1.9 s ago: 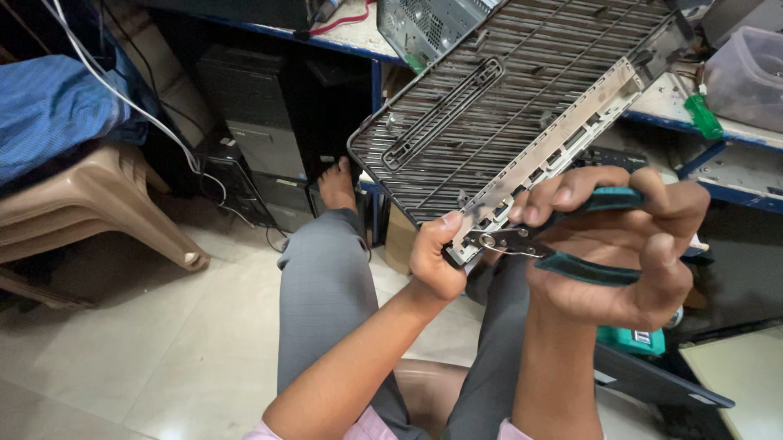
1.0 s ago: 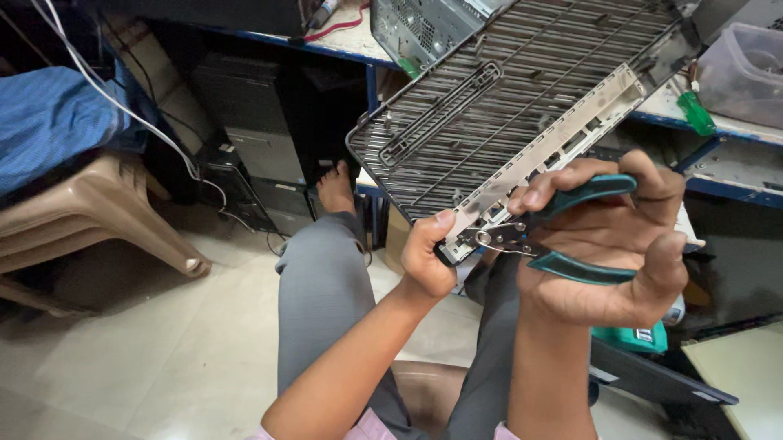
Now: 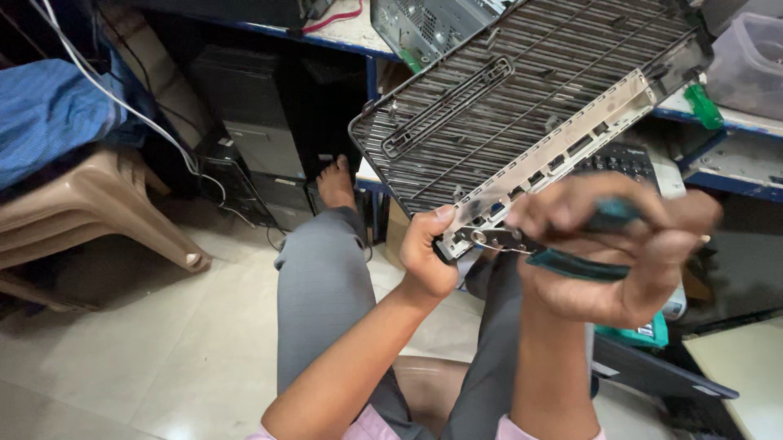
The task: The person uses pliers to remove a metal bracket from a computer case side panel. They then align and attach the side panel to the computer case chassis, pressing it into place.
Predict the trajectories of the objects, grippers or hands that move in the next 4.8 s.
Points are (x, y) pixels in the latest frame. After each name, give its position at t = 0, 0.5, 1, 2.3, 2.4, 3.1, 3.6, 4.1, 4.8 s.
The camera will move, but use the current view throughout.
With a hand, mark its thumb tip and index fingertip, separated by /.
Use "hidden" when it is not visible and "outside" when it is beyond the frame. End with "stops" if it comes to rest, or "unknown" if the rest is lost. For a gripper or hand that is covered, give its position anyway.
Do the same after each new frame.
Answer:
black ribbed computer case panel: (521, 110) (520, 110) (527, 108) (535, 119) (529, 117) (344, 90) (304, 107) (372, 130) (373, 127)
teal-handled pliers: (548, 241) (538, 231) (530, 228) (544, 242) (550, 254) hidden hidden (564, 192) (564, 192)
left hand: (455, 226)/(450, 219) (444, 214)/(466, 223) (449, 219)/(449, 213) (463, 225)/(459, 219) (461, 226)/(458, 221) (391, 211)/(376, 213) (395, 183)/(394, 159) (453, 195)/(441, 176) (335, 160)/(385, 121)
right hand: (695, 242)/(645, 220) (719, 260)/(614, 196) (692, 238)/(614, 206) (703, 285)/(633, 189) (714, 280)/(621, 201) (574, 166)/(624, 135) (505, 213)/(517, 148) (450, 166)/(432, 167) (449, 152)/(431, 145)

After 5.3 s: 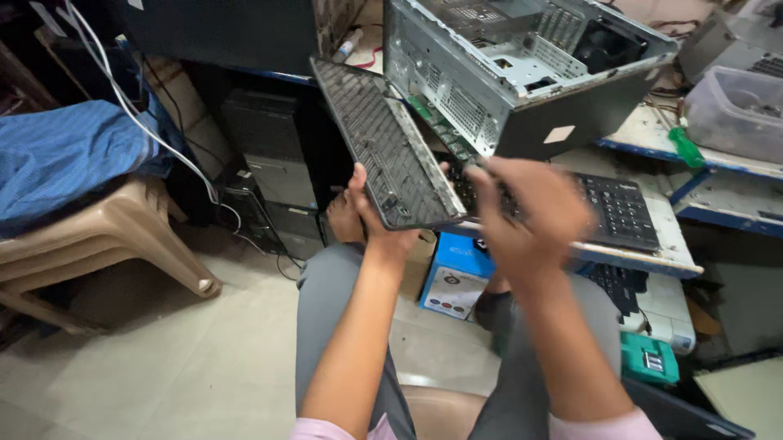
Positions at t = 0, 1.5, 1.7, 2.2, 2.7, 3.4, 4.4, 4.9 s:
black ribbed computer case panel: (387, 147) (398, 158) (403, 149) (405, 149) (404, 172) stops
open computer case chassis with fan: (520, 67) (520, 67) (520, 67) (520, 67) (539, 80) (543, 81) (546, 87) (549, 88)
left hand: (355, 167)/(407, 136) (359, 175)/(416, 143) (367, 170)/(424, 138) (365, 165)/(411, 138) (365, 189)/(405, 158) (372, 189)/(407, 162) (363, 183)/(401, 153) (370, 180)/(414, 155)
right hand: (478, 173)/(484, 166) (646, 159)/(674, 150) (631, 157)/(659, 151) (505, 120)/(547, 87) (515, 98)/(532, 106) (530, 115)/(548, 121) (526, 121)/(547, 132) (527, 123)/(546, 129)

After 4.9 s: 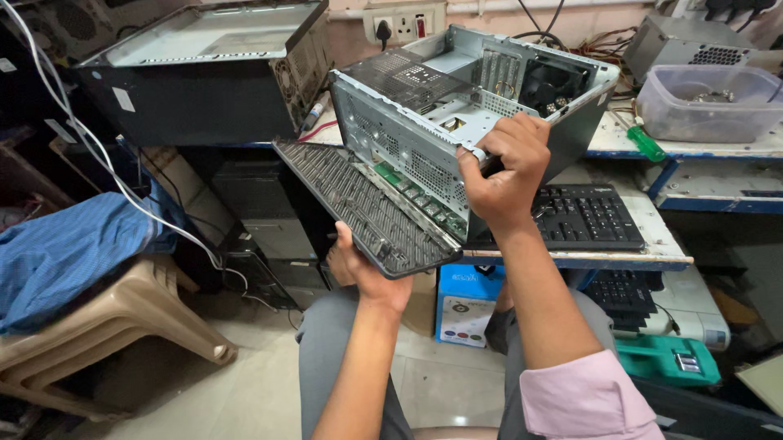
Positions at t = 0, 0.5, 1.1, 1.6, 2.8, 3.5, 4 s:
black ribbed computer case panel: (369, 209) (370, 212) (374, 213) (371, 204) (388, 187) (410, 169) (406, 164)
open computer case chassis with fan: (467, 122) (467, 119) (475, 119) (478, 120) (505, 123) (542, 126) (522, 129)
left hand: (337, 227)/(378, 195) (336, 229)/(379, 197) (336, 230)/(378, 196) (335, 215)/(378, 187) (367, 177)/(417, 173) (408, 136)/(451, 159) (415, 127)/(449, 161)
right hand: (461, 153)/(478, 156) (465, 149)/(484, 156) (464, 151)/(482, 154) (464, 152)/(478, 150) (467, 159)/(483, 166) (503, 162)/(498, 169) (450, 186)/(495, 168)

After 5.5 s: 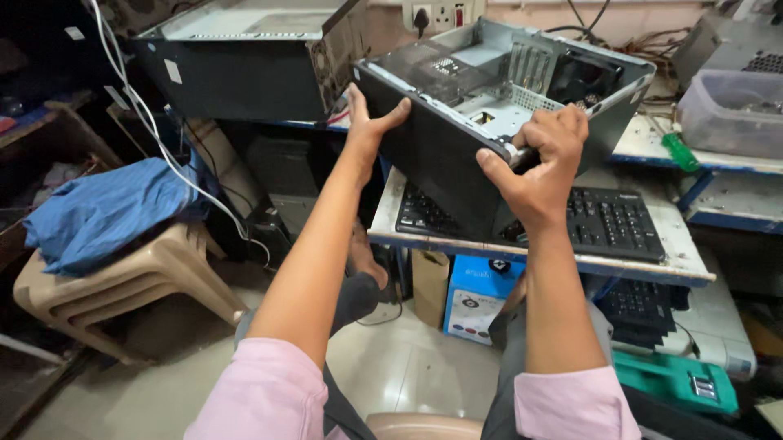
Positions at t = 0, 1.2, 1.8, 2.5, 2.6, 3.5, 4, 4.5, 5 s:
black ribbed computer case panel: (426, 149) (423, 146) (421, 145) (427, 142) (427, 144) (441, 148) (444, 148) (442, 148) (434, 147)
left hand: (409, 101)/(350, 80) (469, 235)/(477, 235) (475, 232)/(483, 241) (429, 191)/(458, 226) (427, 190)/(458, 226) (429, 80)/(393, 70) (436, 77)/(375, 41) (428, 80)/(364, 41) (420, 83)/(424, 110)
right hand: (478, 159)/(521, 160) (478, 152)/(526, 156) (468, 157)/(528, 155) (462, 170)/(516, 144) (462, 168)/(512, 139) (476, 166)/(522, 145) (480, 164)/(525, 146) (477, 167)/(520, 143) (470, 170)/(522, 139)

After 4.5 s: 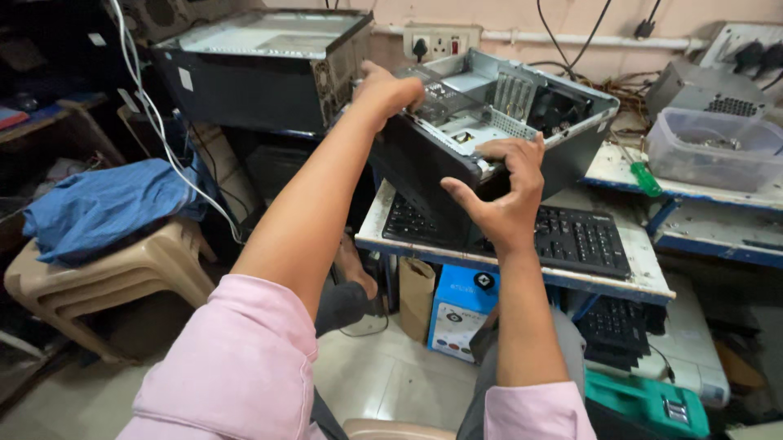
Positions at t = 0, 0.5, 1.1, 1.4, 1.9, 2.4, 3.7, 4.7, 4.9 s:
black ribbed computer case panel: (418, 164) (411, 162) (407, 163) (411, 165) (408, 159) (404, 161) (368, 196) stops
open computer case chassis with fan: (485, 134) (477, 130) (482, 133) (486, 137) (484, 126) (466, 133) stops
left hand: (410, 104)/(356, 66) (401, 105)/(407, 130) (377, 81)/(347, 92) (369, 74)/(343, 77) (366, 77)/(339, 48) (407, 115)/(371, 146) (332, 186)/(387, 171) (329, 203)/(375, 181) (332, 196)/(378, 176)
right hand: (444, 181)/(483, 162) (439, 183)/(485, 159) (438, 185)/(483, 165) (439, 182)/(485, 165) (439, 175)/(482, 160) (429, 176)/(472, 160) (447, 163)/(470, 156) stops

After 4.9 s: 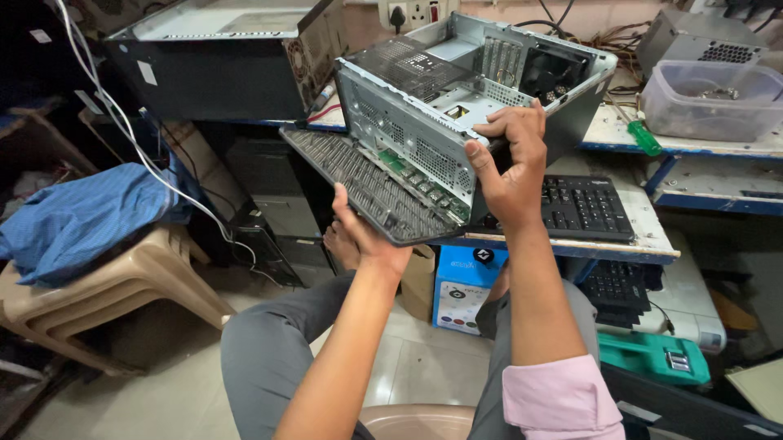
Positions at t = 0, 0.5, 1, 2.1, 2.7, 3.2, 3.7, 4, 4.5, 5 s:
black ribbed computer case panel: (372, 186) (397, 157) (398, 146) (405, 136) (407, 139) (392, 140) (396, 142) (393, 140) stops
open computer case chassis with fan: (472, 110) (477, 112) (471, 112) (485, 99) (473, 98) (459, 104) (463, 106) (459, 104) stops
left hand: (336, 189)/(380, 162) (384, 117)/(428, 118) (408, 106)/(405, 148) (350, 80)/(337, 75) (336, 73)/(315, 69) (461, 251)/(433, 213) (471, 251)/(449, 215) (452, 248)/(449, 217) (446, 247)/(450, 217) (439, 256)/(448, 218)
right hand: (464, 144)/(480, 137) (496, 144)/(481, 137) (447, 166)/(484, 139) (452, 150)/(502, 131) (457, 141)/(508, 122) (455, 142)/(485, 127) (456, 129)/(482, 118) stops

